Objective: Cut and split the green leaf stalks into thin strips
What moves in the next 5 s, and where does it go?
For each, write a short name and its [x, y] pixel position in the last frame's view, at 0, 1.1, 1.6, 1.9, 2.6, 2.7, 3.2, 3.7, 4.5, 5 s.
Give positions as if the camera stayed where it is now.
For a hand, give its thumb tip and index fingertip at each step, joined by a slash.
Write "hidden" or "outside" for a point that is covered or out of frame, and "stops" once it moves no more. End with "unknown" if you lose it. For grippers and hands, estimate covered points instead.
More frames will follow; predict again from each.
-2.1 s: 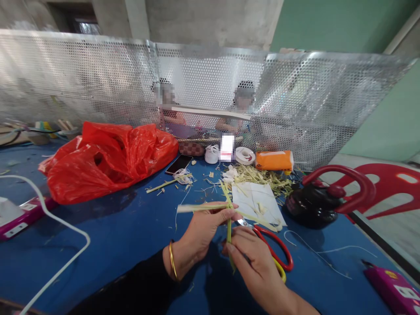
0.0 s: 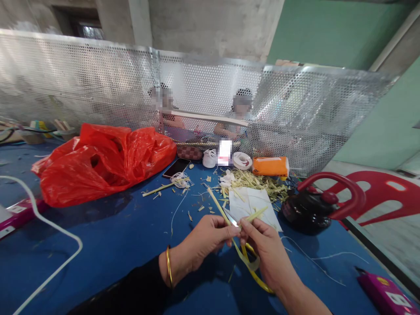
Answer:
crossed green leaf strips: [236, 229] [227, 219] [229, 224] [238, 238] [231, 221] [233, 224] [232, 218] [232, 215] [230, 219] [232, 220]
left hand: [244, 228]/[238, 239] [233, 215]/[231, 223] [237, 227]/[235, 236] [247, 247]/[249, 263] [233, 213]/[238, 227] [235, 214]/[240, 230] [239, 219]/[240, 223] [236, 219]/[238, 217] [240, 224]/[237, 222] [239, 221]/[235, 226]
right hand: [241, 219]/[239, 228] [241, 222]/[236, 224] [240, 230]/[237, 233] [238, 230]/[241, 241] [251, 214]/[246, 225] [244, 216]/[239, 227] [252, 219]/[249, 217] [234, 236]/[234, 247] [238, 227]/[237, 237] [240, 233]/[240, 246]

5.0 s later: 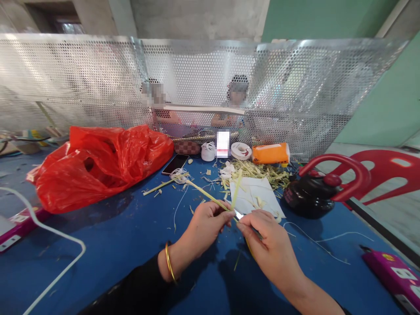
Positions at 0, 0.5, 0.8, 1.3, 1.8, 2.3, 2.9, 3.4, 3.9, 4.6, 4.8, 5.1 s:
crossed green leaf strips: [232, 211] [231, 210] [231, 211] [236, 220] [237, 221] [237, 221] [237, 222] [226, 208] [228, 211] [238, 230] [227, 222] [225, 216]
left hand: [239, 212]/[235, 217] [235, 205]/[235, 215] [235, 212]/[234, 212] [242, 218]/[239, 226] [241, 219]/[239, 223] [241, 224]/[240, 221] [241, 223]/[239, 222] [230, 208]/[231, 209] [232, 210]/[232, 211] [247, 242]/[250, 252] [235, 220]/[234, 225] [231, 213]/[232, 216]
right hand: [241, 223]/[242, 236] [240, 221]/[239, 229] [237, 227]/[238, 239] [242, 210]/[241, 218] [240, 213]/[234, 209] [240, 216]/[236, 226] [240, 216]/[235, 225] [252, 205]/[248, 196] [242, 213]/[239, 217] [238, 224]/[242, 234] [238, 231]/[231, 233] [235, 236]/[225, 232]

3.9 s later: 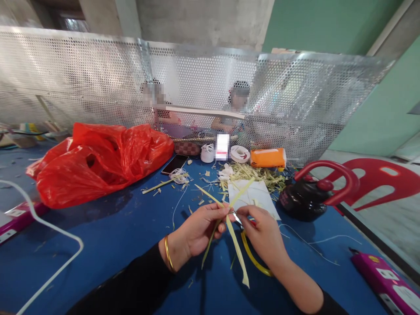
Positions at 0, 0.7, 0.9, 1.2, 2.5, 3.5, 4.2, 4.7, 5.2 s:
crossed green leaf strips: [227, 211] [236, 229] [226, 221] [224, 216] [226, 221] [230, 215] [229, 213] [237, 217] [235, 216]
left hand: [231, 210]/[231, 211] [244, 241]/[247, 251] [233, 219]/[232, 225] [230, 213]/[230, 216] [236, 218]/[233, 221] [236, 214]/[233, 213] [235, 215]/[233, 215] [241, 225]/[244, 224] [239, 224]/[243, 222]
right hand: [240, 214]/[237, 217] [236, 223]/[240, 233] [237, 230]/[229, 232] [233, 235]/[223, 231] [226, 239]/[219, 240] [236, 212]/[237, 226] [238, 222]/[227, 219] [239, 215]/[238, 219] [236, 215]/[238, 222]

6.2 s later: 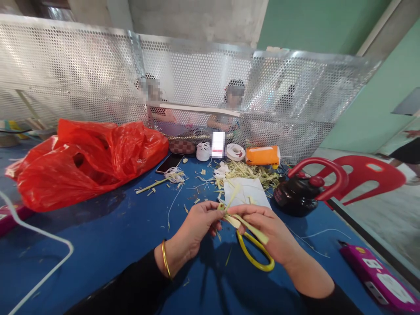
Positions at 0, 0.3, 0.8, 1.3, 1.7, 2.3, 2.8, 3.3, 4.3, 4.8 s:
left hand: [228, 210]/[224, 211] [231, 214]/[228, 215] [228, 215]/[227, 214] [227, 215]/[224, 212] [228, 215]/[225, 213] [227, 214]/[223, 212] [229, 216]/[225, 214] [229, 218]/[226, 215] stops
right hand: [241, 218]/[231, 213] [236, 211]/[234, 213] [237, 211]/[241, 225] [238, 222]/[248, 231] [241, 225]/[248, 232] [237, 215]/[246, 229] [239, 214]/[248, 228] [237, 221]/[247, 230] [236, 211]/[237, 220] [234, 213]/[234, 222]

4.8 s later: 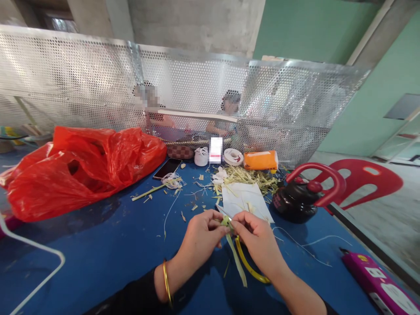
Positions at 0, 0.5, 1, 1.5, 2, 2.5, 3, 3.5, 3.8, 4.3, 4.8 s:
crossed green leaf strips: [227, 224] [227, 224] [232, 234] [243, 267] [227, 223] [231, 232] [230, 230] [218, 216] [217, 213] [221, 211] [217, 212]
left hand: [230, 227]/[226, 224] [229, 228]/[227, 223] [234, 240]/[237, 239] [247, 281]/[243, 285] [234, 228]/[231, 230] [237, 229]/[238, 241] [233, 227]/[232, 237] [230, 222]/[226, 226] [226, 217]/[223, 222] [231, 218]/[229, 216] [227, 215]/[225, 210]
right hand: [232, 221]/[233, 230] [233, 222]/[233, 230] [232, 224]/[232, 227] [241, 212]/[243, 221] [252, 201]/[249, 207] [231, 219]/[235, 229] [238, 212]/[238, 222] [232, 224]/[234, 236] [234, 222]/[236, 235] [220, 233]/[219, 236] [222, 238]/[226, 251]

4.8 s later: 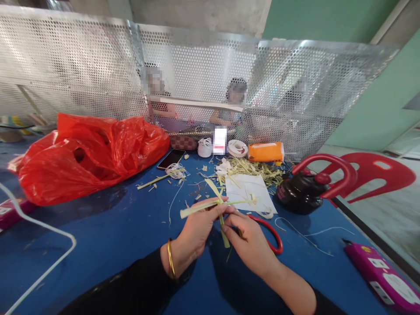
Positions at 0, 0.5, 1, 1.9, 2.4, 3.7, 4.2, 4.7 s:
crossed green leaf strips: [220, 201] [221, 201] [237, 217] [232, 228] [238, 235] [236, 226] [224, 200] [227, 205]
left hand: [230, 204]/[228, 199] [233, 207]/[230, 203] [243, 223]/[245, 224] [245, 233]/[241, 246] [248, 238]/[244, 251] [241, 224]/[240, 235] [232, 204]/[233, 203] [234, 209]/[235, 204]
right hand: [225, 226]/[229, 237] [235, 220]/[236, 227] [237, 207]/[237, 215] [231, 217]/[231, 222] [234, 214]/[240, 224] [237, 208]/[239, 219] [252, 204]/[249, 209] [230, 219]/[231, 231]

